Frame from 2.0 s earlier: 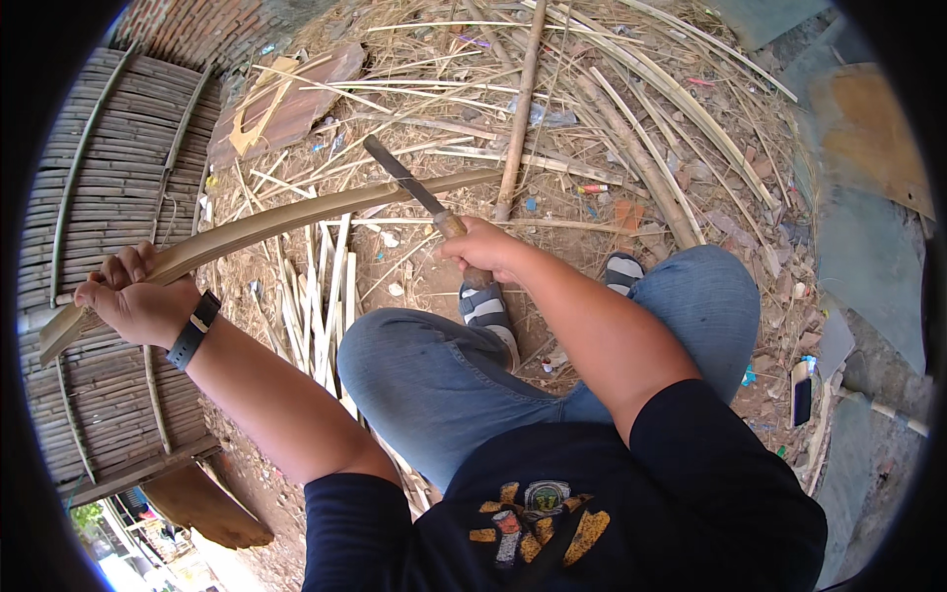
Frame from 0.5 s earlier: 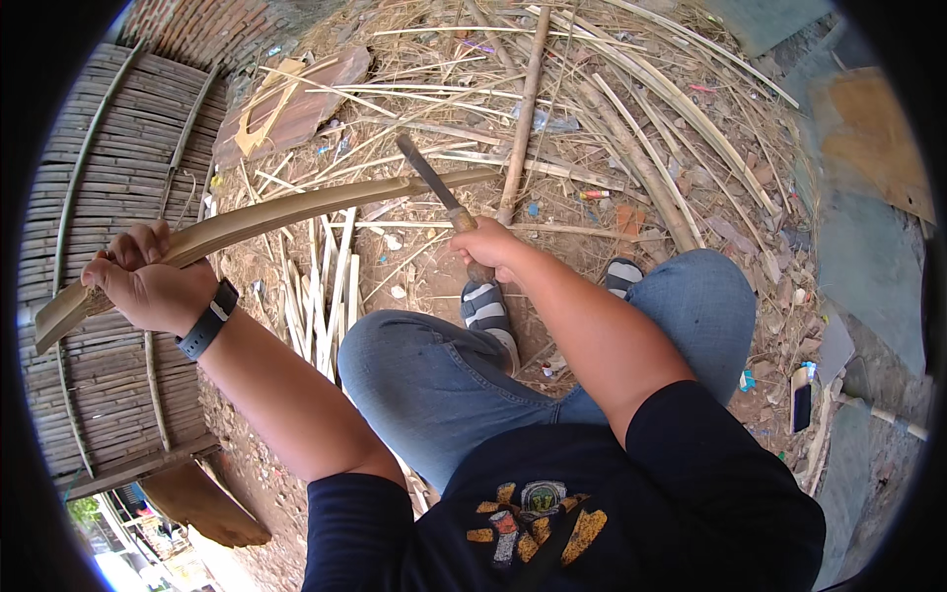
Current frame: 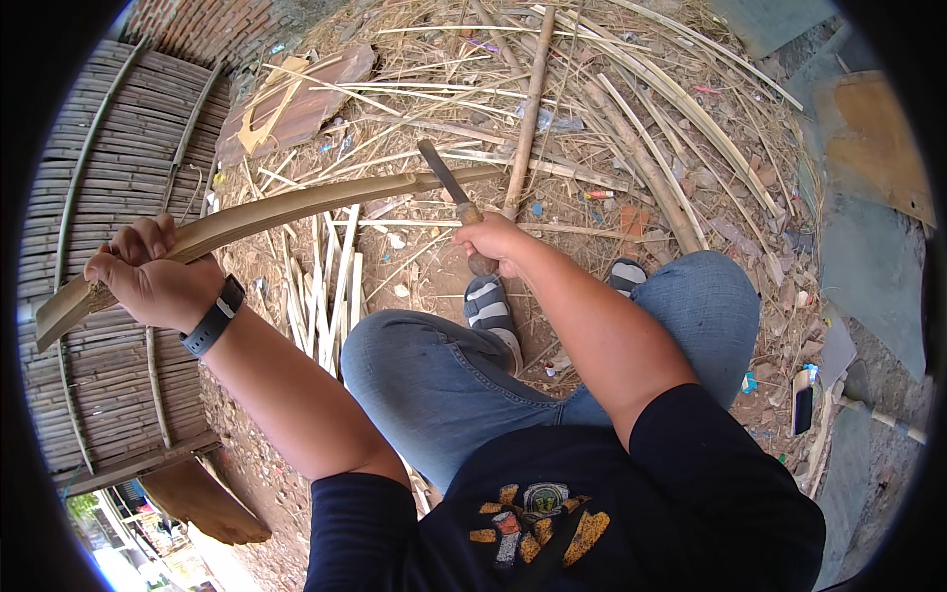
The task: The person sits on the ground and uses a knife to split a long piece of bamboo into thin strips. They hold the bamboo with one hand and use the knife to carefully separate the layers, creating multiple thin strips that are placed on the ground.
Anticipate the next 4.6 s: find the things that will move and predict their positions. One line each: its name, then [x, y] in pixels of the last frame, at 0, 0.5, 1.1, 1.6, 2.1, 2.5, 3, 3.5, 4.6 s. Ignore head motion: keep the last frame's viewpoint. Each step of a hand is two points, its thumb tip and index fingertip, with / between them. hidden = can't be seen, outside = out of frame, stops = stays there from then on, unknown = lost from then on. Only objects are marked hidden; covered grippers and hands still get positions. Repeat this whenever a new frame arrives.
long split bamboo slat: [281, 209] [282, 213] [281, 214] [297, 223] [291, 221] [298, 221] [292, 227] [287, 226] [301, 216]
machete with wooden handle: [459, 198] [434, 195] [462, 195] [455, 199] [422, 191] [401, 193] [410, 198] [441, 194] [465, 191]
left hand: [85, 266]/[119, 252] [82, 282]/[114, 266] [84, 286]/[115, 263] [83, 323]/[98, 298] [87, 318]/[105, 294] [87, 308]/[105, 297] [92, 299]/[126, 317] [99, 283]/[115, 300] [122, 259]/[128, 282]
right hand: [452, 240]/[460, 240] [442, 241]/[449, 238] [461, 235]/[469, 238] [459, 239]/[468, 236] [434, 240]/[438, 233] [429, 245]/[435, 237] [436, 251]/[439, 234] [460, 243]/[464, 231] [470, 239]/[477, 233]

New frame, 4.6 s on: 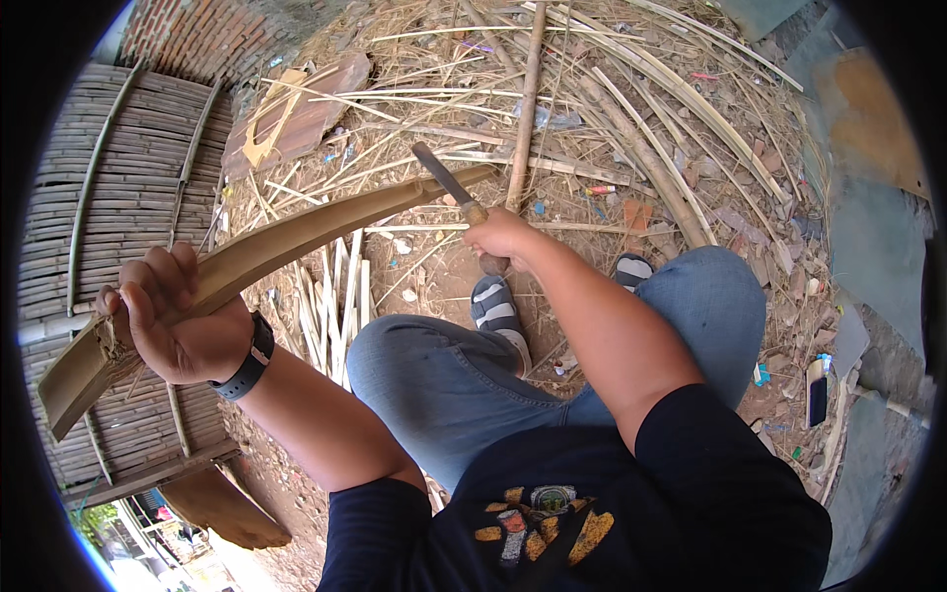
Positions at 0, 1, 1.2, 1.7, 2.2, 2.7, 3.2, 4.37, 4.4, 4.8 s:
long split bamboo slat: [289, 238] [274, 242] [282, 240] [281, 240] [282, 239] [282, 239] [276, 242] stops
machete with wooden handle: [460, 197] [461, 203] [430, 200] [410, 201] [421, 199] [428, 198] [427, 198] [394, 197] [387, 201] [403, 187]
left hand: [127, 291]/[135, 311] [120, 290]/[122, 305] [123, 293]/[117, 305] [124, 291]/[120, 304] [123, 289]/[125, 301] [124, 289]/[124, 301] [126, 285]/[127, 302] [129, 293]/[126, 308] [130, 294]/[126, 308] [126, 285]/[124, 298]
right hand: [467, 244]/[474, 237] [464, 248]/[472, 243] [449, 245]/[457, 237] [437, 249]/[443, 240] [441, 247]/[445, 235] [442, 247]/[449, 236] [437, 244]/[446, 237] [419, 243]/[430, 230] [415, 249]/[426, 232] [436, 228]/[449, 207]

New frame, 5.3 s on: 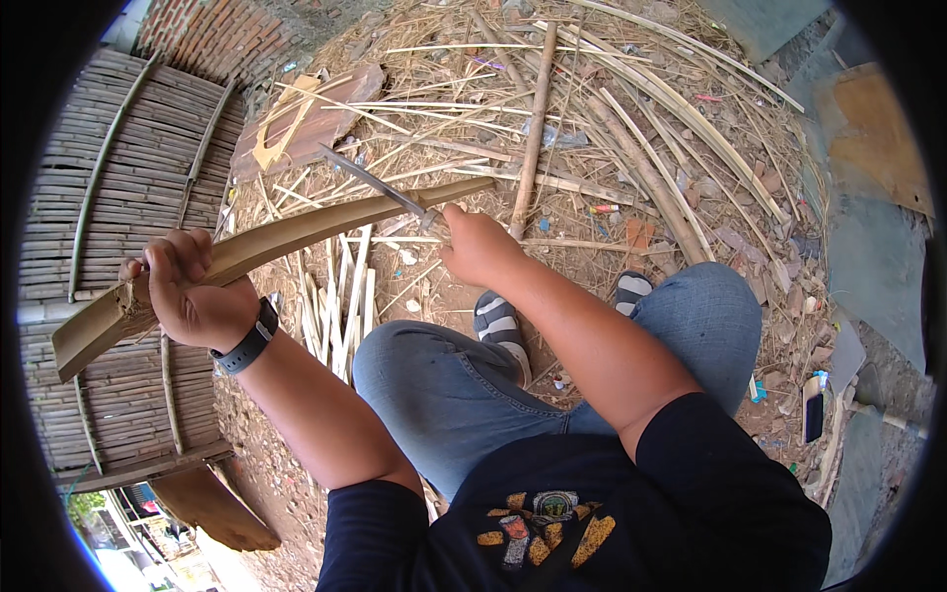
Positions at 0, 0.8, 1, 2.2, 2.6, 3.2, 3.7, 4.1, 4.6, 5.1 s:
long split bamboo slat: [293, 232] [299, 227] [300, 222] [303, 222] [302, 207] [305, 236] [304, 235] [308, 230] [305, 239] [312, 245]
machete with wooden handle: [404, 201] [331, 226] [435, 204] [385, 230] [455, 210] [479, 229] [518, 238] [404, 230] [405, 228] [393, 237]
left hand: [150, 254]/[147, 266] [152, 245]/[146, 257] [151, 239]/[143, 250] [147, 237]/[139, 250] [144, 208]/[139, 222] [115, 259]/[116, 264] [116, 257]/[120, 258] [111, 253]/[118, 250] [114, 265]/[123, 276] [111, 273]/[128, 295]
right hand: [443, 249]/[454, 227] [408, 270]/[409, 240] [463, 265]/[467, 238] [436, 270]/[443, 249] [473, 266]/[485, 255] [494, 275]/[504, 262] [527, 285]/[539, 268] [443, 283]/[451, 260] [449, 284]/[457, 263] [444, 288]/[447, 261]

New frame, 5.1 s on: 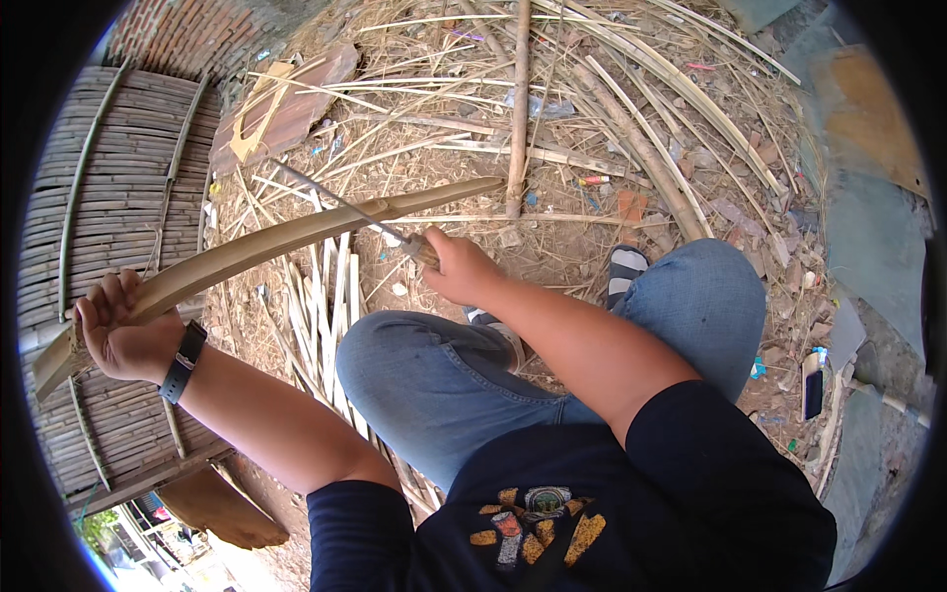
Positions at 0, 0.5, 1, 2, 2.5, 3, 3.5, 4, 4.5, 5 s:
long split bamboo slat: [281, 238] [282, 245] [281, 246] [287, 248] [286, 248] [289, 258] [294, 267] stops
machete with wooden handle: [370, 221] [351, 226] [414, 210] [469, 211] [452, 199] [453, 200] [475, 213] [430, 225] [386, 223] [457, 214]
left hand: [81, 297]/[99, 317] [90, 312]/[106, 328] [91, 314]/[107, 331] [89, 321]/[107, 337] [86, 322]/[104, 340] [100, 350]/[109, 359] [110, 357]/[119, 367] [108, 351]/[115, 363] [106, 348]/[112, 359] [109, 356]/[116, 365]
right hand: [427, 272]/[430, 242] [412, 281]/[417, 257] [452, 270]/[461, 247] [486, 259]/[498, 243] [474, 249]/[483, 237] [481, 250]/[490, 232] [504, 256]/[508, 240] [477, 269]/[482, 249] [432, 275]/[438, 254] [479, 265]/[489, 248]

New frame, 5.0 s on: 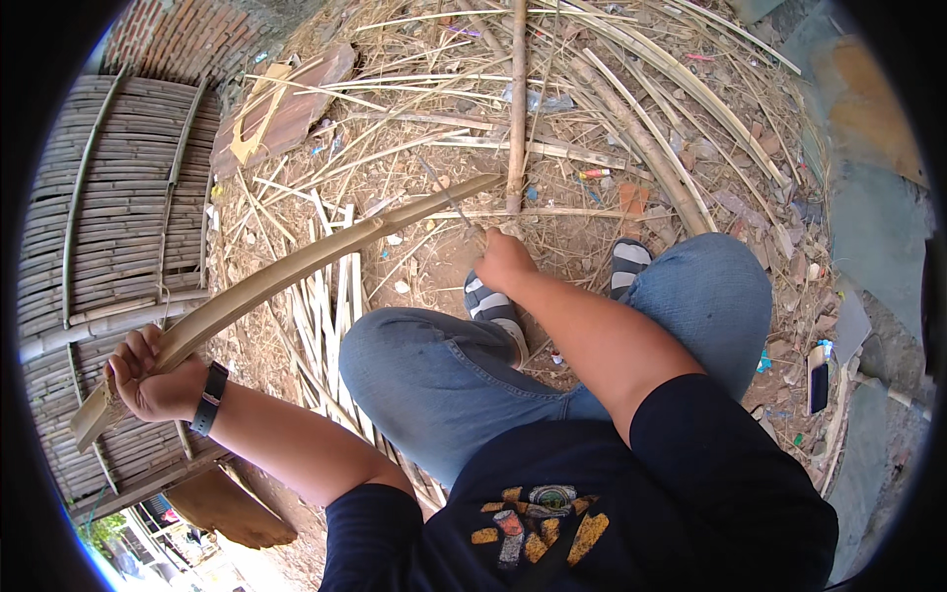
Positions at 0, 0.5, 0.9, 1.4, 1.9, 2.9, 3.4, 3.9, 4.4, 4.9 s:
long split bamboo slat: [293, 266] [294, 266] [291, 260] [208, 275] [179, 278] [203, 306] [268, 284] [288, 270] [299, 263] [298, 261]
machete with wooden handle: [459, 210] [482, 209] [445, 208] [425, 120] [466, 6] [411, 170] [454, 199] [434, 213] [433, 209] [425, 222]
left hand: [114, 359]/[121, 368] [115, 358]/[119, 367] [105, 349]/[114, 358] [96, 296]/[89, 300] [93, 265]/[83, 263] [108, 351]/[91, 343] [138, 400]/[130, 401] [133, 401]/[125, 401] [129, 401]/[124, 399] [119, 373]/[126, 378]
right hand: [481, 260]/[492, 243] [505, 254]/[510, 240] [476, 258]/[485, 241] [438, 187]/[433, 181] [566, 180]/[494, 159] [458, 234]/[476, 204] [484, 243]/[491, 221] [464, 262]/[471, 240] [463, 254]/[468, 235] [465, 263]/[474, 239]

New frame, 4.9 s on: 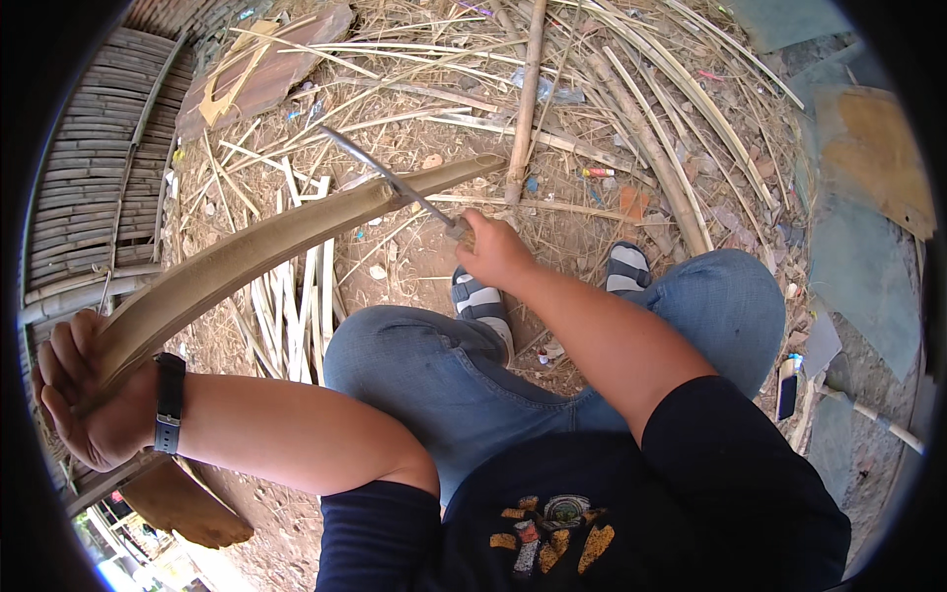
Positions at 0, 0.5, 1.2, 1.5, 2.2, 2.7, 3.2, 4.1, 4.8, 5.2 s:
long split bamboo slat: [281, 237] [278, 236] [274, 237] [265, 235] [203, 234] [198, 207] [181, 227] [253, 211] [248, 202] [232, 240]
machete with wooden handle: [422, 203] [390, 201] [448, 198] [491, 186] [451, 58] [559, 28] [425, 135] [579, 27] [500, 61] [569, 52]
left hand: [55, 393]/[64, 398] [52, 369]/[74, 393] [47, 371]/[71, 394] [47, 364]/[55, 367] [61, 319]/[73, 266] [84, 247]/[109, 224] [67, 327]/[82, 227] [133, 553]/[127, 535] [131, 545]/[122, 525] [114, 526]/[107, 503]
right hand: [464, 253]/[474, 226] [435, 252]/[441, 222] [485, 249]/[494, 227] [506, 240]/[515, 231] [506, 172]/[470, 163] [587, 166]/[558, 147] [471, 223]/[483, 180] [600, 106]/[620, 87] [569, 121]/[581, 81] [594, 128]/[612, 113]

